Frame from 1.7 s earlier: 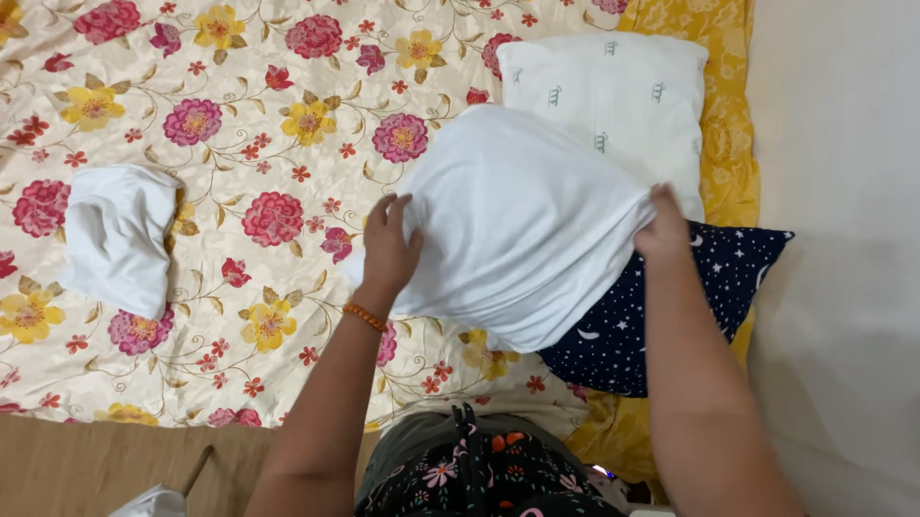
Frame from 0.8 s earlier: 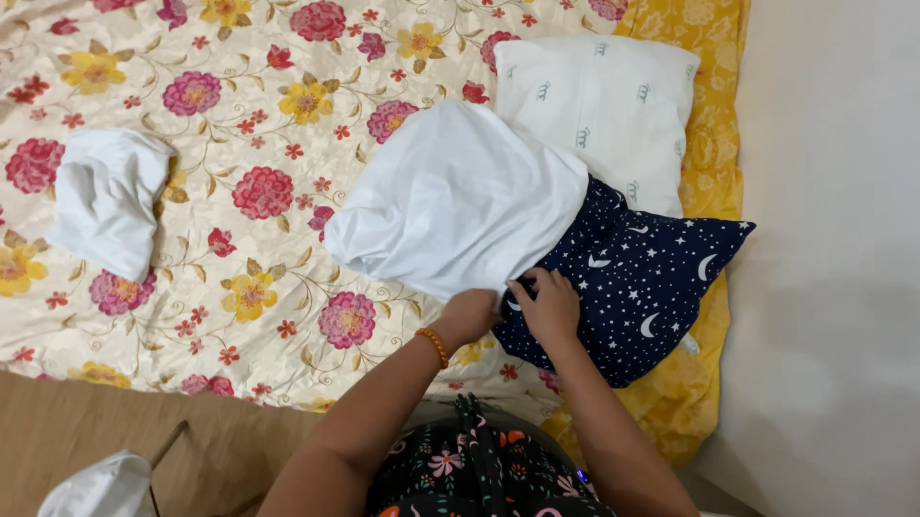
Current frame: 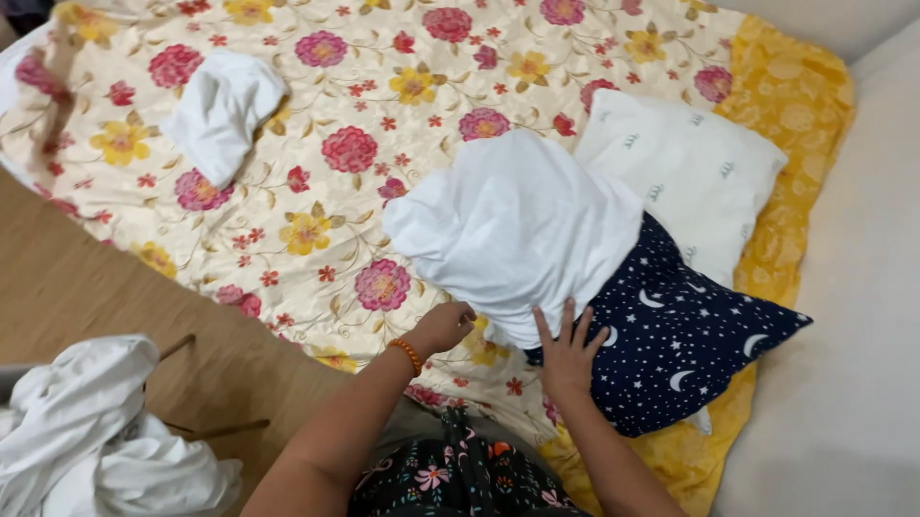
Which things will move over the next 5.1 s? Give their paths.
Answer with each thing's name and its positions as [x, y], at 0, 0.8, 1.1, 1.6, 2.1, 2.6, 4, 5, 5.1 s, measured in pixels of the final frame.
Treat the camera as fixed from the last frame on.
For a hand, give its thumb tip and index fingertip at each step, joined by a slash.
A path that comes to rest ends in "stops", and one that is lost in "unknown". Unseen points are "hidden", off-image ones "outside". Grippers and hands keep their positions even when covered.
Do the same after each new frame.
white pillowcase: [517, 233] [407, 237] [301, 151] [312, 149] [334, 149] [341, 146] [450, 211] [438, 193] [433, 193]
navy moon-and-star pillow: [661, 330] [504, 357] [405, 317] [434, 277] [429, 271] [435, 271] [647, 278] [624, 257] [624, 257]
left hand: [469, 325]/[469, 319] [406, 323]/[374, 252] [296, 237]/[238, 205] [365, 266]/[361, 243] [357, 274]/[351, 253] [340, 250]/[319, 224] [560, 298]/[564, 282] [527, 244]/[506, 208] [525, 254]/[502, 190]
right hand: [554, 362]/[539, 306] [523, 264]/[505, 233] [466, 231]/[465, 202] [513, 246]/[519, 232] [447, 332]/[455, 265] [478, 290]/[476, 272] [524, 318]/[530, 285] [541, 222]/[559, 193] [538, 228]/[563, 195]

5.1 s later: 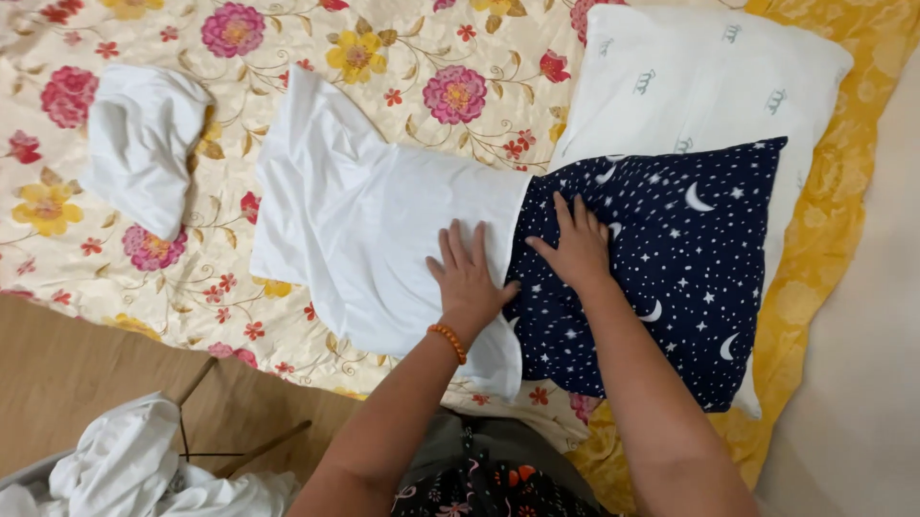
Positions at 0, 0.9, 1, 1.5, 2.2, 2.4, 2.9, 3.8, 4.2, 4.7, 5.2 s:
white pillowcase: [395, 237] [423, 267] [421, 278] [397, 283] [396, 283] [403, 284] [421, 295] [430, 263] [433, 261] [426, 226] [412, 264]
navy moon-and-star pillow: [640, 270] [657, 296] [658, 301] [626, 315] [604, 321] [599, 326] [628, 344] [638, 255] [643, 256] [640, 277] [649, 296]
left hand: [519, 288]/[479, 217] [568, 316]/[575, 295] [575, 334]/[584, 306] [487, 355]/[490, 323] [429, 379]/[447, 345] [424, 389]/[442, 355] [423, 389]/[424, 339] [388, 349]/[387, 355] [404, 338]/[404, 354] [385, 321]/[376, 332] [365, 343]/[337, 334]
right hand: [531, 242]/[557, 195] [595, 247]/[578, 236] [604, 252]/[581, 240] [503, 355]/[515, 349] [491, 375]/[511, 363] [479, 385]/[499, 369] [613, 361]/[623, 367] [585, 286]/[596, 282] [590, 292]/[601, 287] [588, 271]/[595, 265] [595, 330]/[599, 322]

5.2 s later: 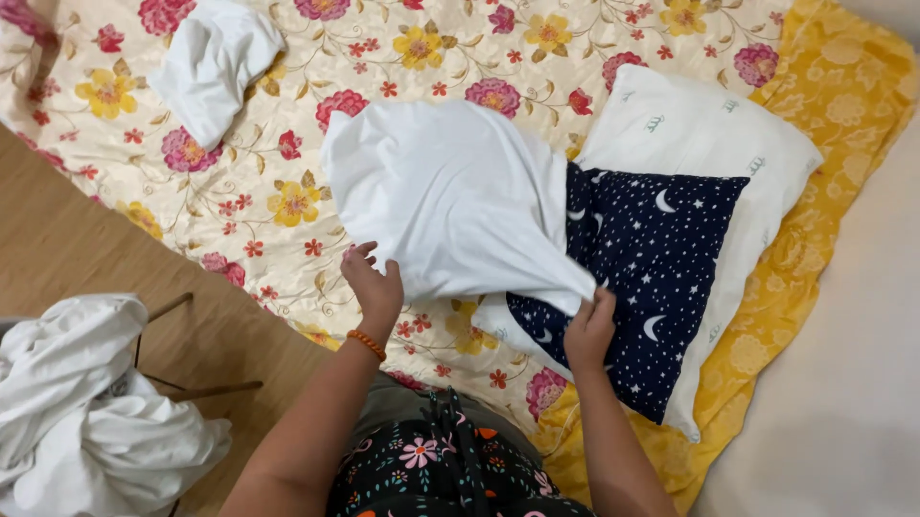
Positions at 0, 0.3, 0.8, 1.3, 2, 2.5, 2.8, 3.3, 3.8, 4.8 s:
white pillowcase: [448, 201] [454, 212] [459, 218] [501, 204] [502, 191] [518, 206] [502, 181] [431, 189] [441, 191] [439, 199]
navy moon-and-star pillow: [644, 266] [642, 272] [650, 269] [662, 290] [614, 319] [614, 337] [661, 285] [611, 216] [616, 232] [608, 233]
left hand: [388, 262]/[367, 247] [444, 253]/[444, 235] [465, 272]/[470, 238] [461, 254]/[475, 234] [470, 269]/[449, 208] [457, 254]/[452, 246] [446, 246]/[439, 242] [400, 284]/[397, 263] [375, 283]/[370, 258] [363, 259]/[364, 256]
right hand: [590, 298]/[594, 293] [576, 319]/[580, 306] [570, 204]/[576, 211] [673, 229]/[679, 235] [627, 266]/[625, 276] [694, 207]/[681, 200] [705, 111]/[708, 105] [531, 299]/[532, 289] [512, 296]/[520, 292] [564, 307]/[568, 311]

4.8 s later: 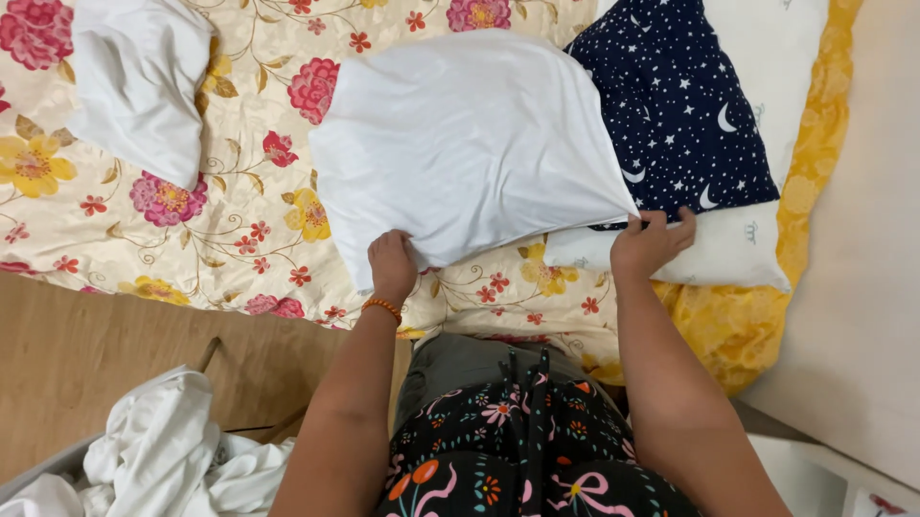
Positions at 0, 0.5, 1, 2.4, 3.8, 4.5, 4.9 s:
white pillowcase: [467, 151] [500, 154] [486, 176] [485, 193] [503, 162] [497, 140] [430, 179]
navy moon-and-star pillow: [668, 122] [676, 117] [669, 117] [666, 104] [692, 124] [693, 178] [633, 185]
left hand: [409, 243]/[408, 239] [407, 204]/[404, 201] [459, 237]/[445, 227] [536, 207]/[537, 194] [491, 169]/[444, 138] [423, 149]/[409, 138] [480, 231]/[438, 199]
right hand: [635, 216]/[642, 219] [671, 194]/[674, 193] [657, 200]/[661, 196] [645, 182]/[641, 173] [664, 103]/[669, 109] [695, 151]/[698, 156] [582, 213]/[588, 206]

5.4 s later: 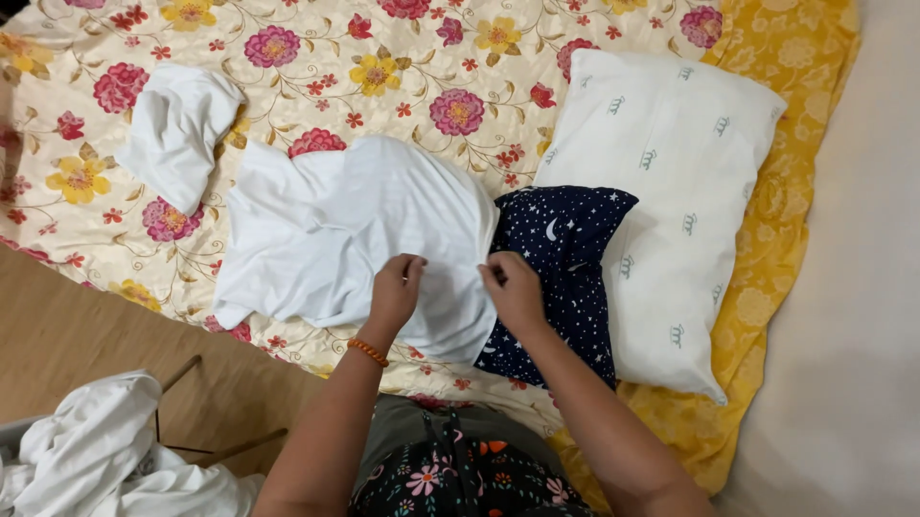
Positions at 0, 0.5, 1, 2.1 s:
white pillowcase: [367, 247] [357, 230] [351, 242] [331, 285]
navy moon-and-star pillow: [553, 280] [546, 269] [549, 294] [510, 297]
left hand: [418, 265]/[419, 258] [419, 192]/[425, 179] [446, 184]/[433, 147] [401, 283]/[391, 255]
right hand: [480, 268]/[490, 265] [511, 204]/[513, 190] [509, 220]/[508, 224] [478, 220]/[482, 219]

